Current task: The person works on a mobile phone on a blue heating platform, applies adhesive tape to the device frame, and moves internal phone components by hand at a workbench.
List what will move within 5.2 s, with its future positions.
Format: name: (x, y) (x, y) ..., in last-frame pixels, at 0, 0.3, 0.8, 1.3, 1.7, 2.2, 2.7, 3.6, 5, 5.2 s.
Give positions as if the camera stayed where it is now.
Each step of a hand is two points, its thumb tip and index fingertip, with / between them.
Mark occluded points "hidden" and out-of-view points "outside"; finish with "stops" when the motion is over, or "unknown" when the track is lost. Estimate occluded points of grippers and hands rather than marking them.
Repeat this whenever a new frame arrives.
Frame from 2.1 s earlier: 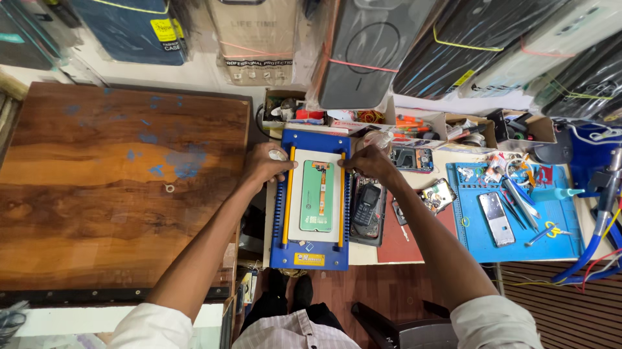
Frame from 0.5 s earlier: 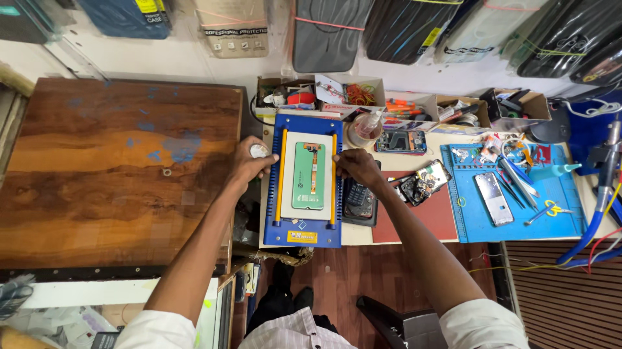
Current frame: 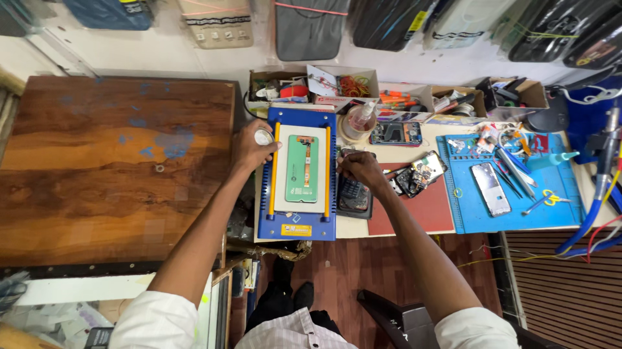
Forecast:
small white spool of cutting wire: (262, 138) (262, 141) (257, 143) (252, 150) (250, 151) (267, 143) (267, 142) (255, 146) (256, 158) (250, 168)
left hand: (281, 145)/(270, 133) (278, 150)/(269, 140) (276, 151)/(267, 143) (271, 157)/(261, 148) (270, 156)/(259, 148) (284, 152)/(272, 136) (283, 151)/(272, 136) (273, 152)/(268, 142) (274, 166)/(265, 156) (268, 175)/(260, 164)
right hand: (338, 158)/(340, 172) (340, 156)/(343, 169) (337, 159)/(342, 174) (335, 152)/(338, 164) (336, 160)/(339, 169) (385, 160)/(379, 155) (413, 142)/(409, 132) (341, 163)/(346, 173) (342, 170)/(347, 185) (336, 166)/(343, 181)

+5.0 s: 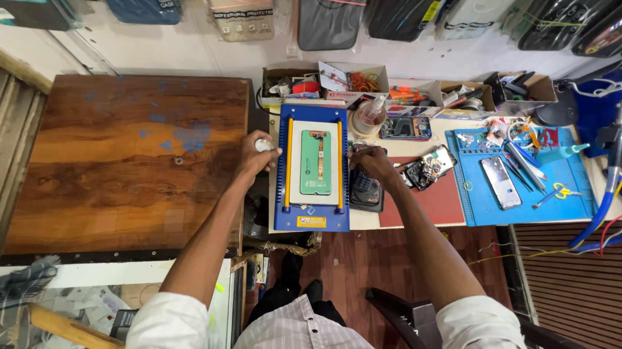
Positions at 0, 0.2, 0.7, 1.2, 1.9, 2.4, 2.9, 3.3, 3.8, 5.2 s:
small white spool of cutting wire: (263, 144) (258, 154) (270, 136) (246, 161) (253, 153) (251, 152) (250, 157) (245, 156) (253, 154) (242, 171)
left hand: (281, 152)/(272, 142) (275, 160)/(268, 150) (286, 144)/(279, 133) (265, 165)/(255, 156) (271, 160)/(261, 150) (269, 156)/(259, 147) (267, 163)/(258, 153) (265, 159)/(253, 149) (271, 159)/(261, 149) (259, 175)/(248, 167)
right hand: (347, 154)/(353, 169) (342, 150)/(348, 165) (350, 168)/(355, 184) (336, 154)/(341, 168) (345, 161)/(349, 176) (343, 165)/(350, 179) (340, 163)/(348, 178) (339, 161)/(347, 177) (344, 170)/(351, 186) (336, 160)/(341, 175)

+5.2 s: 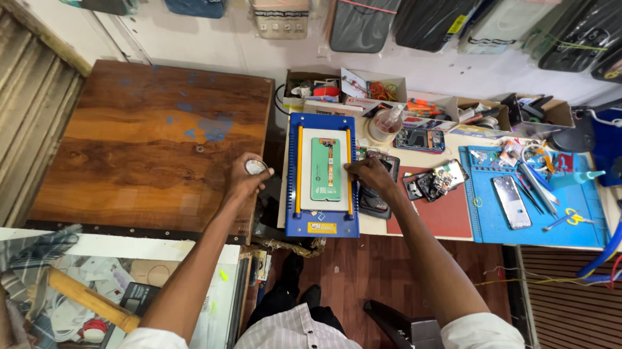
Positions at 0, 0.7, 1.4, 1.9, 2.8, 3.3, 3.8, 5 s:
small white spool of cutting wire: (255, 167) (263, 156) (261, 156) (257, 161) (273, 153) (245, 173) (261, 157) (264, 160)
blue heating platform with yellow rails: (323, 174) (323, 174) (305, 174) (310, 175) (314, 176) (310, 182) (307, 176) (307, 177)
green-backed phone screen with flex cable: (326, 169) (326, 169) (308, 169) (313, 171) (316, 171) (313, 178) (309, 172) (309, 173)
left hand: (270, 172)/(261, 163) (280, 163)/(270, 153) (276, 162)/(267, 151) (273, 166)/(263, 156) (290, 160)/(280, 149) (262, 177)/(251, 168) (279, 163)/(269, 154) (280, 167)/(271, 156)
right hand: (346, 164)/(351, 180) (350, 179)/(356, 195) (347, 184)/(353, 199) (343, 180)/(348, 194) (352, 194)/(357, 211) (337, 174)/(343, 190) (351, 179)/(357, 196) (350, 190)/(357, 205)

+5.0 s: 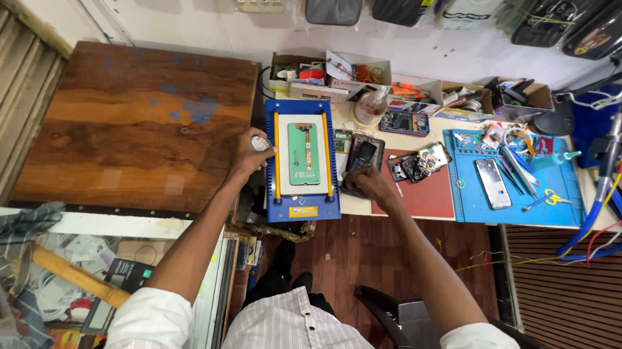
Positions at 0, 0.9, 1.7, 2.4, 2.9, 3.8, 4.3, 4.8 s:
small white spool of cutting wire: (259, 143) (243, 157) (238, 162) (238, 152) (243, 160) (232, 164) (236, 136) (229, 148)
blue heating platform with yellow rails: (301, 158) (302, 158) (303, 164) (294, 169) (288, 173) (286, 181) (281, 164) (279, 170)
green-backed phone screen with flex cable: (303, 153) (305, 153) (306, 159) (296, 163) (290, 167) (288, 177) (282, 159) (282, 164)
left hand: (275, 150)/(267, 140) (261, 161)/(251, 152) (255, 168)/(246, 158) (256, 158)/(246, 146) (259, 166)/(249, 156) (249, 168)/(238, 157) (252, 141)/(241, 130) (246, 154)/(237, 143)
right hand: (345, 174)/(352, 189) (333, 158)/(342, 175) (330, 160)/(338, 176) (331, 170)/(337, 182) (331, 179)/(338, 193) (322, 179)/(323, 182) (319, 161)/(319, 165) (322, 177)/(325, 192)

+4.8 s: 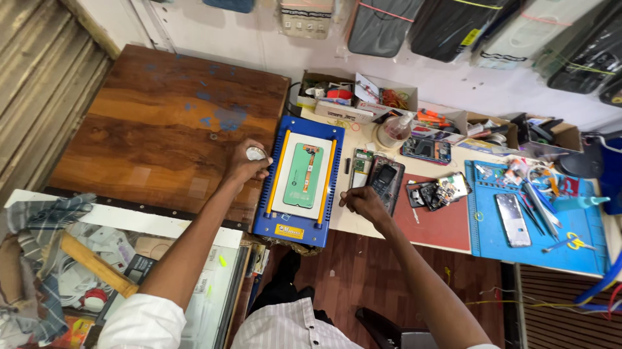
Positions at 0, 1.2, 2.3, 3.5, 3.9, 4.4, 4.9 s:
small white spool of cutting wire: (255, 154) (264, 157) (288, 130) (266, 150) (285, 141) (285, 140) (273, 148)
blue heating platform with yellow rails: (300, 180) (308, 185) (326, 161) stops
green-backed phone screen with flex cable: (303, 175) (311, 180) (331, 154) stops
left hand: (270, 162)/(263, 150) (277, 167)/(269, 156) (302, 136)/(291, 127) (278, 160)/(273, 146) (292, 151)/(293, 137) (298, 152)/(295, 142) (288, 160)/(284, 150)
right hand: (341, 192)/(342, 208) (337, 191)/(341, 209) (360, 169)/(361, 176) (353, 164)/(356, 181) (362, 177)/(366, 194) (362, 183)/(368, 201) (357, 174)/(367, 194)

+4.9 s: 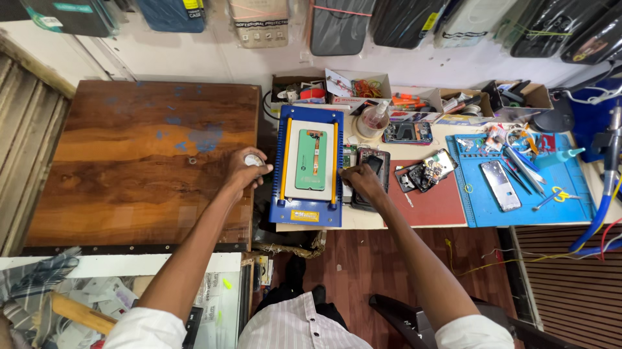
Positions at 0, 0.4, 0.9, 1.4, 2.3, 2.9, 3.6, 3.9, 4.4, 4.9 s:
small white spool of cutting wire: (253, 161) (266, 148) (246, 171) (267, 149) (265, 157) (245, 163) (260, 154) (245, 167) (244, 168) (255, 164)
left hand: (270, 169)/(264, 161) (281, 158)/(276, 149) (263, 177)/(255, 169) (281, 159)/(276, 150) (282, 166)/(276, 157) (262, 171)/(255, 161) (276, 164)/(270, 155) (261, 176)/(256, 167) (262, 177)/(254, 168) (272, 168)/(264, 161)
right hand: (341, 170)/(353, 187) (349, 185)/(360, 201) (336, 161)/(340, 170) (349, 187)/(355, 202) (352, 181)/(360, 196) (339, 164)/(344, 173) (347, 184)/(356, 197) (336, 168)/(346, 183) (334, 173)/(344, 189) (335, 177)/(340, 188)

